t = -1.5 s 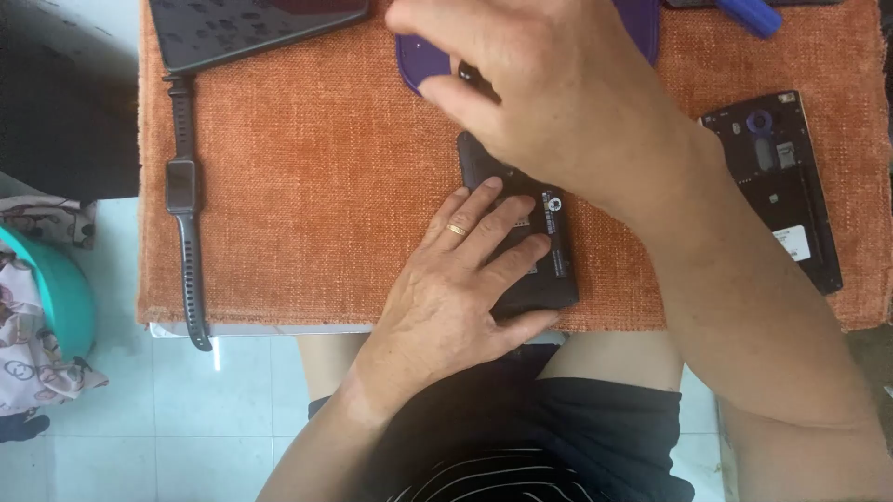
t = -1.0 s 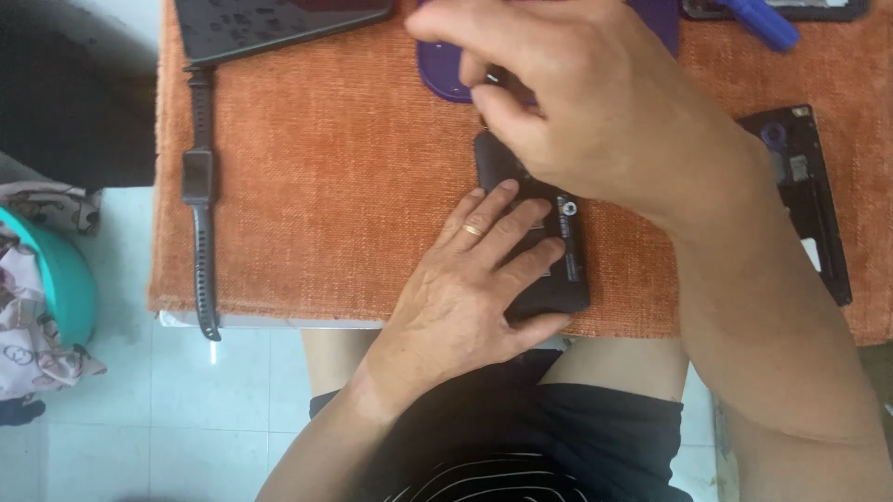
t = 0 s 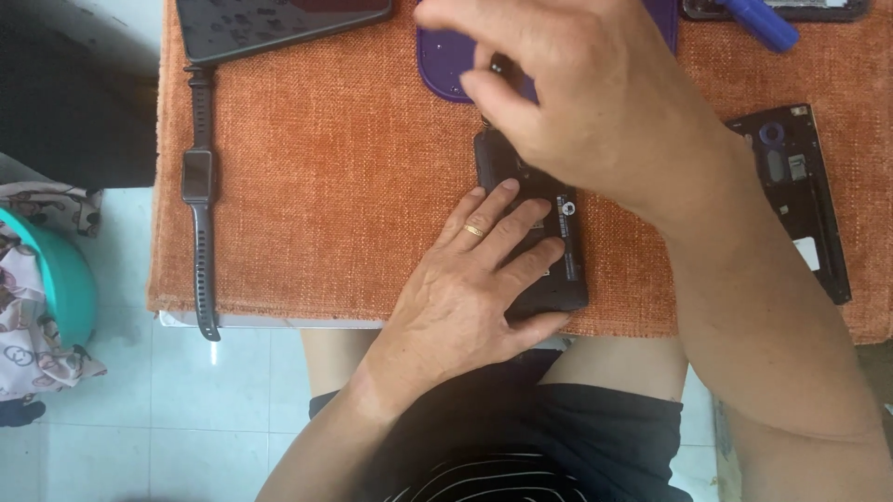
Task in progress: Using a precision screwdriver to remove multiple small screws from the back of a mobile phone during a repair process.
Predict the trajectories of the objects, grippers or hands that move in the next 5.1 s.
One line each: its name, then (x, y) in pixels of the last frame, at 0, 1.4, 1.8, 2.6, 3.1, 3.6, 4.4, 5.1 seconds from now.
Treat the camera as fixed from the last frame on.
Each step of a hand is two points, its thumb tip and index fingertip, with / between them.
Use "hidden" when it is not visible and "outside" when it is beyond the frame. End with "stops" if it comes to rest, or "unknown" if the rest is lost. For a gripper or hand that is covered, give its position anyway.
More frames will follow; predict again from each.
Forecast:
black precision screwdriver: (501, 67) (508, 67) (509, 62) (510, 71) (517, 64) (447, 73) (418, 71) (421, 66)
black phone with exposed SIM slots: (532, 223) (532, 222) (534, 221) (536, 224) (527, 211) (482, 215) (467, 219) (466, 222)
left hand: (568, 314)/(556, 247) (570, 317)/(562, 246) (571, 316)/(560, 247) (567, 314)/(560, 253) (580, 263)/(562, 215) (518, 260)/(476, 212) (534, 259)/(473, 213) (495, 291)/(463, 242)
right hand: (493, 36)/(430, 13) (498, 59)/(433, 26) (487, 48)/(443, 9) (501, 53)/(428, 18) (495, 47)/(450, 19) (444, 72)/(362, 31) (423, 65)/(336, 26) (403, 60)/outside

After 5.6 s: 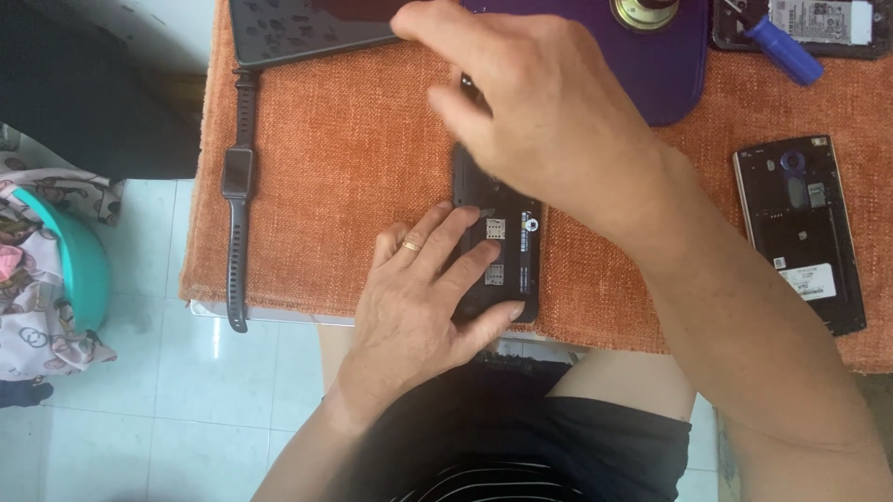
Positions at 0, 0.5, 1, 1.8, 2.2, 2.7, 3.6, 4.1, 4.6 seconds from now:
black precision screwdriver: (472, 86) (473, 93) (471, 95) (474, 89) (475, 88) (482, 78) outside outside outside
left hand: (524, 300)/(493, 248) (522, 301)/(493, 245) (523, 298)/(493, 245) (523, 299)/(493, 245) (523, 300)/(493, 246) (525, 300)/(496, 244) (523, 72)/(519, 48) (532, 64)/(531, 43) (408, 65)/(411, 90)
right hand: (448, 73)/(403, 27) (447, 90)/(398, 35) (461, 86)/(397, 45) (475, 85)/(407, 34) (483, 83)/(405, 41) (485, 55)/(409, 29) outside outside outside

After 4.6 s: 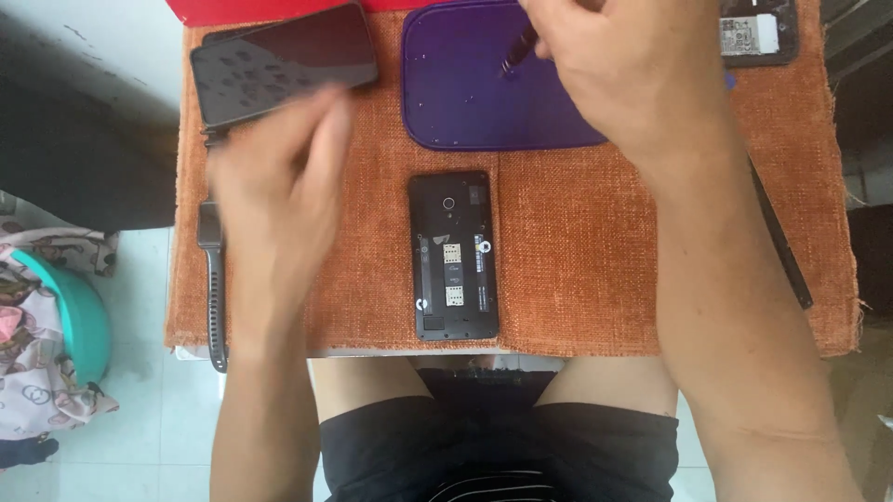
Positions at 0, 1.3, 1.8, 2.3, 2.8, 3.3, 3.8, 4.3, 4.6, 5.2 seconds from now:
black precision screwdriver: (526, 40) (560, 94) (557, 70) (525, 27) (530, 20) (537, 13) (537, 18) (527, 45) (516, 69) (512, 73)
left hand: (343, 117)/(350, 137) (461, 325)/(438, 244) (470, 347)/(453, 260) (466, 334)/(441, 269) (439, 289)/(416, 257) (427, 278)/(407, 253) (423, 274)/(406, 254) stops
right hand: outside/(561, 35) (540, 120)/(521, 56) (525, 63)/(544, 40) (503, 5)/(525, 7) outside/(542, 1) outside outside (520, 12)/(538, 29) (505, 45)/(503, 14) (495, 63)/(482, 17)

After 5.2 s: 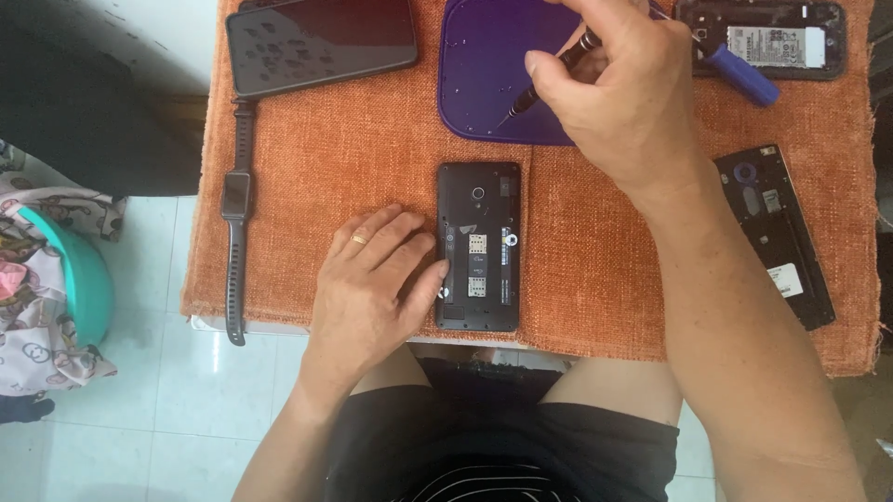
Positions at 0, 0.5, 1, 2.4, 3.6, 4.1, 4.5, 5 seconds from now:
black precision screwdriver: (561, 67) (558, 69) (559, 66) (553, 71) (556, 78) (538, 173) (523, 181) (522, 188)
left hand: (446, 261)/(432, 242) (446, 261)/(432, 241) (445, 259)/(432, 243) (445, 258)/(433, 242) (428, 248)/(419, 236) (386, 236)/(398, 219) stops
right hand: (544, 54)/(538, 6) (541, 56)/(539, 6) (544, 53)/(538, 2) (538, 59)/(533, 14) (554, 35)/(566, 41) (533, 146)/(549, 98) (517, 152)/(527, 126) (514, 159)/(522, 135)

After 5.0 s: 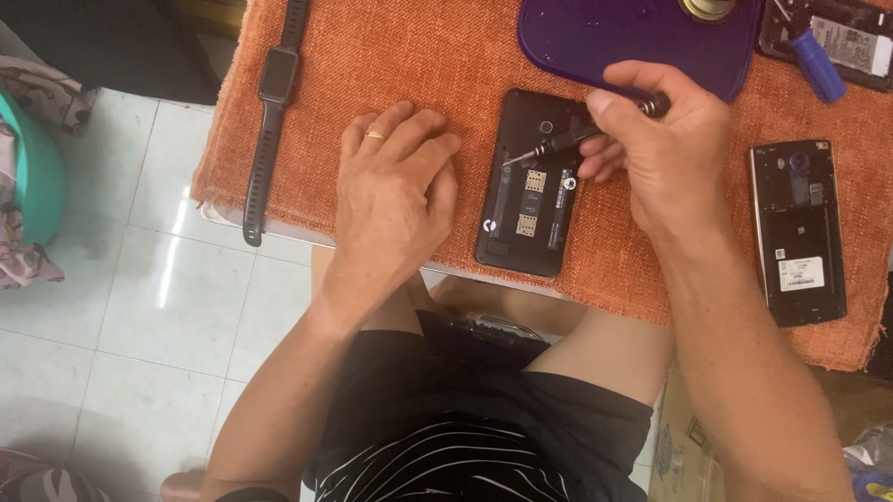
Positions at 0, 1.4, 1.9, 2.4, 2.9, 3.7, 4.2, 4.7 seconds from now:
black precision screwdriver: (586, 132) (589, 125) (591, 124) (602, 122) (593, 123) (573, 121) (542, 86) (516, 110)
left hand: (442, 157)/(460, 138) (463, 169)/(484, 153) (469, 175)/(500, 143) (461, 175)/(503, 151) (456, 167)/(490, 153) (473, 185)/(505, 180) (471, 176)/(503, 177) (480, 176)/(502, 176)
right hand: (589, 98)/(599, 75) (592, 95)/(615, 54) (595, 97)/(617, 54) (605, 93)/(630, 50) (594, 98)/(621, 50) (569, 113)/(530, 65) (529, 95)/(508, 72) (504, 96)/(505, 96)

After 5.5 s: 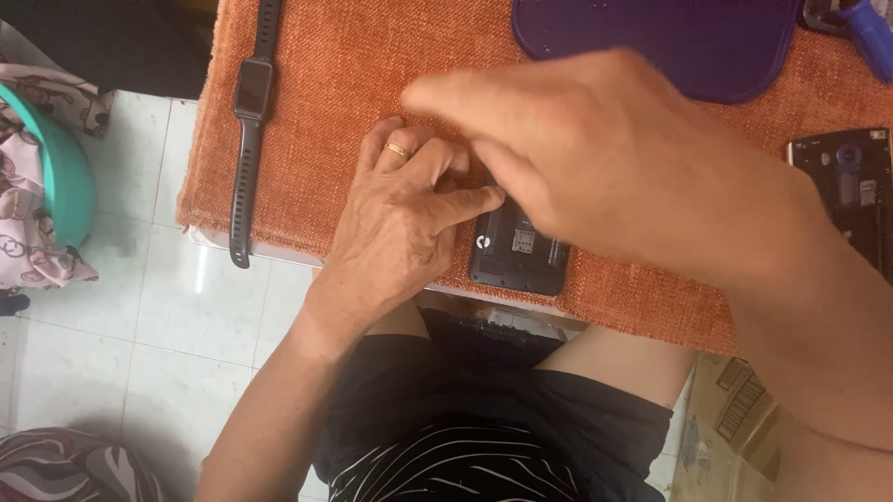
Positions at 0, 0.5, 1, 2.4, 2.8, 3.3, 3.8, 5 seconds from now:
black precision screwdriver: (515, 112) (520, 103) hidden hidden (515, 138) hidden hidden (516, 133)
left hand: (476, 191)/(498, 187) (476, 190)/(499, 189) (480, 188)/(497, 191) (467, 180)/(499, 192) (464, 183)/(498, 190) (471, 181)/(499, 192) (463, 178)/(498, 192) (471, 180)/(497, 191)
right hand: (480, 131)/(425, 107) (490, 96)/(478, 87) (473, 108)/(478, 112) (486, 102)/(498, 120) (482, 107)/(471, 90) (492, 102)/(501, 107) (474, 76)/(507, 100) (519, 112)/(445, 89)

